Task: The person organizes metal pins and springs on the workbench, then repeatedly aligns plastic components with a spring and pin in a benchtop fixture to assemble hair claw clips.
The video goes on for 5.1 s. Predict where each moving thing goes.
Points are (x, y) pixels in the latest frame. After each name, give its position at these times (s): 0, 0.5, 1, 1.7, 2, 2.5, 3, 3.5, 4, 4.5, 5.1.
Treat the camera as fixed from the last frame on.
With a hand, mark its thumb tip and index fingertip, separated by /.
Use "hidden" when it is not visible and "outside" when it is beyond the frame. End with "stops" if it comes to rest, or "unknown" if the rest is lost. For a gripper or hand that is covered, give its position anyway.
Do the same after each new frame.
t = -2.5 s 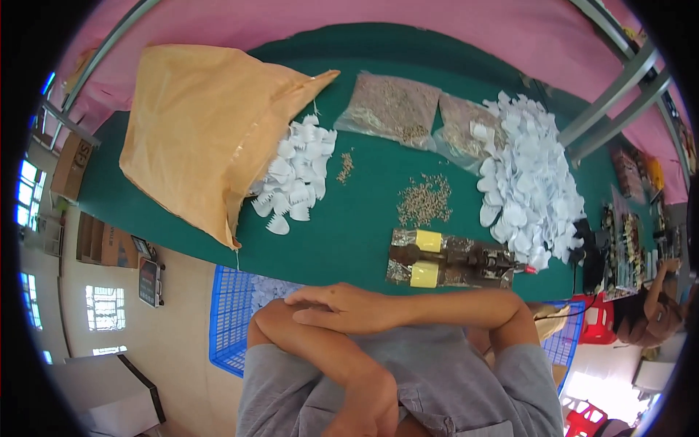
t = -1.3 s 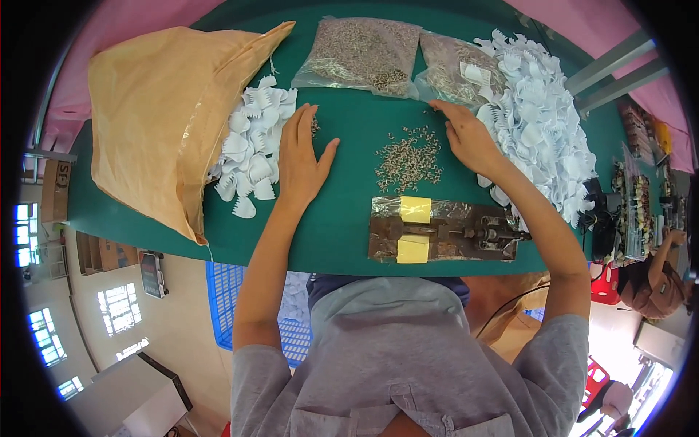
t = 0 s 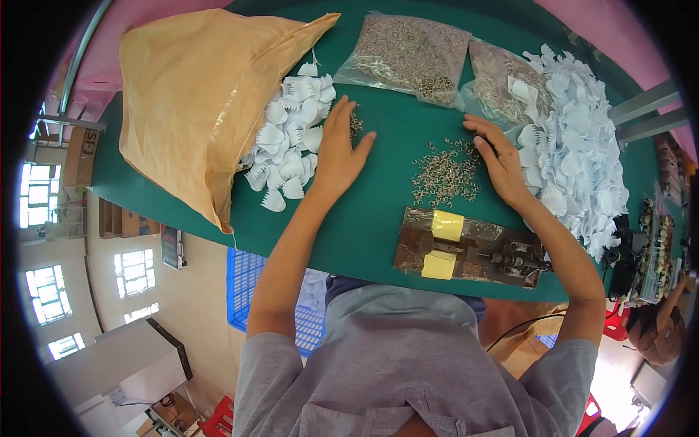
small bunch of metal springs: (356, 126) (356, 126) (356, 126) (356, 126) (350, 128) (356, 113) (363, 98) (370, 83) (431, 89) (442, 73) (450, 78)
left hand: (369, 132)/(350, 102) (371, 117)/(352, 93) (379, 98)/(379, 94) (332, 83)/(348, 75) (326, 84)/(345, 79) (340, 79)/(352, 81) (347, 77)/(359, 82) (325, 86)/(338, 81) (333, 88)/(341, 84) (336, 90)/(346, 85) (344, 90)/(349, 87)
right hand: (477, 141)/(467, 125) (472, 139)/(465, 125) (493, 121)/(484, 107) (362, 127)/(362, 101) (344, 137)/(345, 107) (365, 110)/(356, 87) (379, 112)/(382, 104) (355, 69)/(364, 77) (420, 71)/(431, 84) (436, 67)/(437, 73) (438, 76)/(445, 79)

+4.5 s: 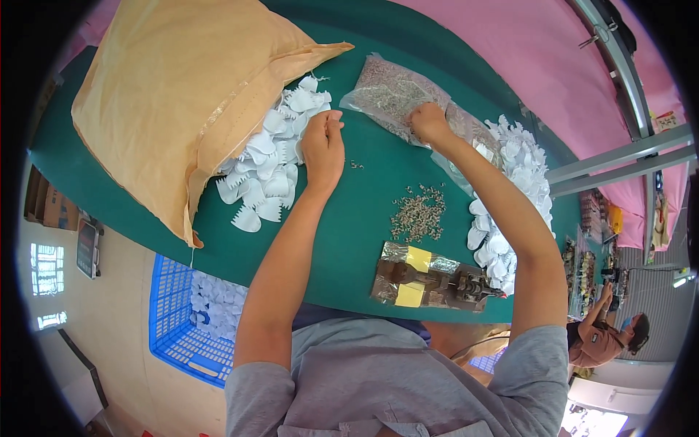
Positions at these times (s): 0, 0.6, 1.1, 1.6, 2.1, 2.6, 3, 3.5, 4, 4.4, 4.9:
larger pile of metal springs: (418, 214) (418, 214) (418, 214) (418, 214) (418, 214) (418, 214) (418, 214) (418, 214) (418, 214) (418, 214) (400, 208)
left hand: (331, 117)/(338, 115) (338, 120)/(341, 118) (324, 124)/(334, 114) (325, 126)/(335, 114) (328, 127)/(336, 116) (334, 130)/(338, 117) (345, 135)/(349, 122) (339, 135)/(344, 122) (344, 135)/(350, 123) (390, 236)/(408, 182) (394, 208)/(392, 156)
right hand: (412, 118)/(410, 123) (412, 127)/(418, 131) (406, 129)/(398, 121) (374, 185)/(355, 173) (381, 167)/(377, 160) (443, 119)/(437, 110) (430, 152)/(431, 136) (441, 125)/(444, 123) (488, 191)/(487, 185) (430, 214)/(439, 176) (383, 221)/(389, 175)

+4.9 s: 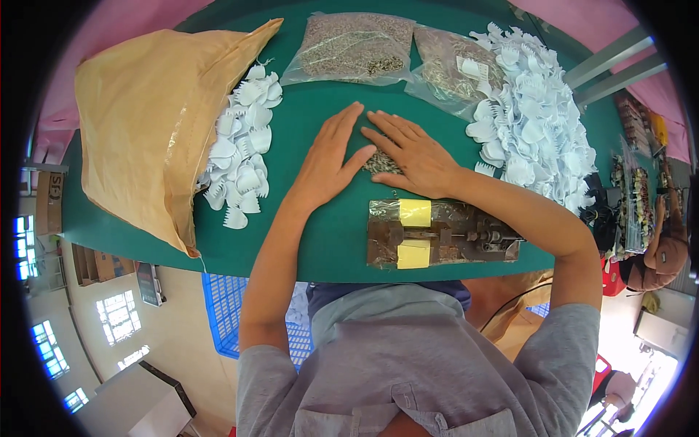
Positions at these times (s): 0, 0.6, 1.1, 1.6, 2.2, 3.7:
larger pile of metal springs: (381, 161) (383, 133) (373, 126) (352, 126) stops
left hand: (378, 161)/(359, 108) (399, 193)/(391, 114) (381, 133)/(363, 95) (350, 115)/(338, 92) (314, 116)/(317, 98) (344, 126)/(339, 108)
right hand: (374, 178)/(366, 128) (410, 142)/(402, 115) (400, 169)/(408, 113) (348, 135)/(346, 96) (455, 126)/(453, 112) (449, 84)/(446, 73)

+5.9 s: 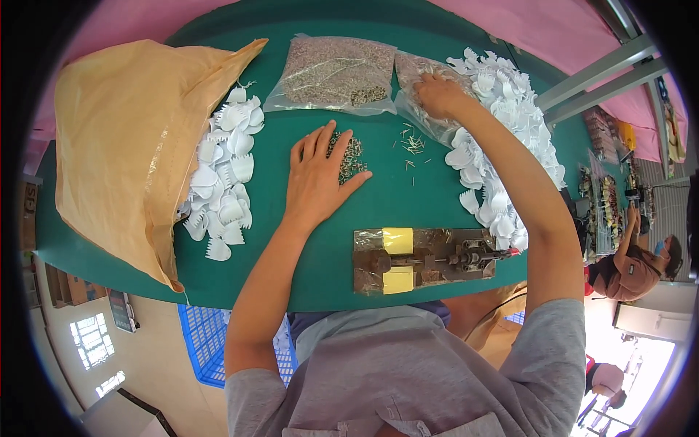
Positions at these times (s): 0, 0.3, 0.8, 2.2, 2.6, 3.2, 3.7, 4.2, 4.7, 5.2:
right hand: (428, 104)/(419, 92) (426, 105)/(423, 102) (431, 124)/(431, 117) (424, 99)/(426, 95) (423, 113)/(419, 112) (427, 103)/(425, 99) (433, 116)/(426, 104) (432, 104)/(427, 97) (431, 96)/(431, 94) (431, 113)/(428, 110)

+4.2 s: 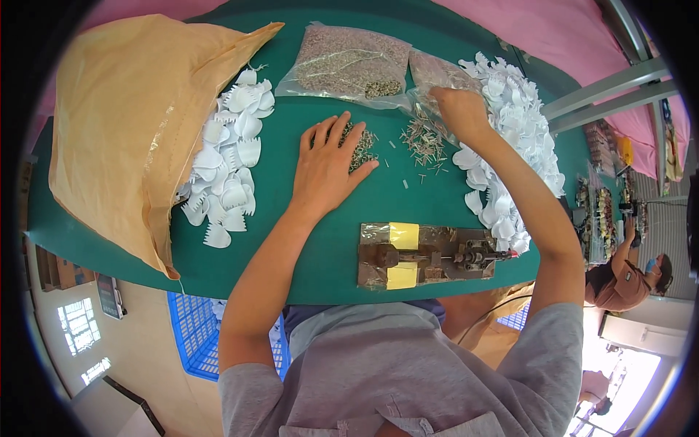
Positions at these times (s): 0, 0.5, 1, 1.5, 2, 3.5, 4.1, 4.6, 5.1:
white plastic claw clip half: hidden hidden hidden hidden hidden (482, 206) (472, 197) (410, 233) (410, 220)
left hand: (371, 162)/(359, 125) (371, 162)/(359, 124) (371, 161)/(360, 123) (370, 164)/(359, 127) (371, 156)/(360, 118) (239, 143)/(256, 125) (393, 287)/(411, 274) (395, 268)/(406, 254) (396, 264)/(398, 230)
right hand: (442, 103)/(437, 96) (439, 96)/(439, 93) (440, 112)/(438, 109) (438, 103)/(438, 96) (431, 96)/(432, 96) (467, 262)/(468, 250) (476, 212)/(479, 202) (433, 231)/(430, 223) (422, 226)/(412, 217)

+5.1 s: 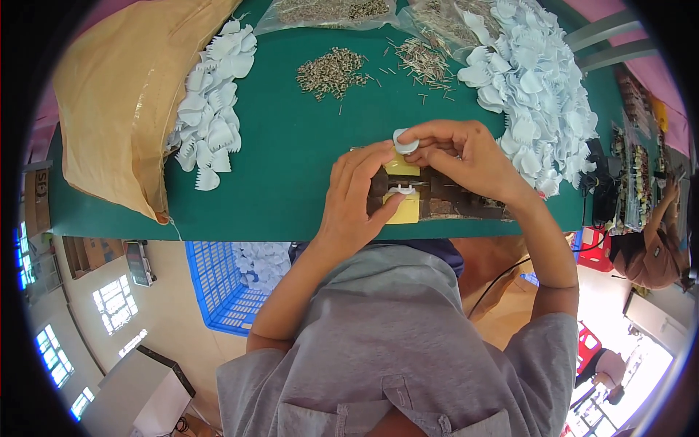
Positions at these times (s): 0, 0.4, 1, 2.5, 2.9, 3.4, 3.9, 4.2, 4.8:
white plastic claw clip half: (402, 191) (389, 189) (376, 186) (399, 192) stops
white plastic claw clip half: (405, 141) (394, 149) (362, 153) (395, 174) (402, 177) (403, 177) (407, 184) stops
single metal pin: hidden hidden hidden (423, 99) (423, 99) (423, 99) (426, 103) (431, 125) (418, 187)
left hand: (397, 197)/(392, 153) (390, 198)/(377, 153) (369, 193)/(363, 163) (390, 199)/(386, 165) (395, 200)/(392, 170) (395, 197)/(400, 169) (399, 199)/(412, 179) stops
right hand: (423, 150)/(411, 140) (398, 159)/(401, 150) (377, 158)/(380, 154) (411, 185)/(409, 176) (418, 199)/(419, 190) (433, 171)/(435, 158) (433, 102)/(431, 96) (435, 117)/(434, 110) (427, 193)/(429, 185)

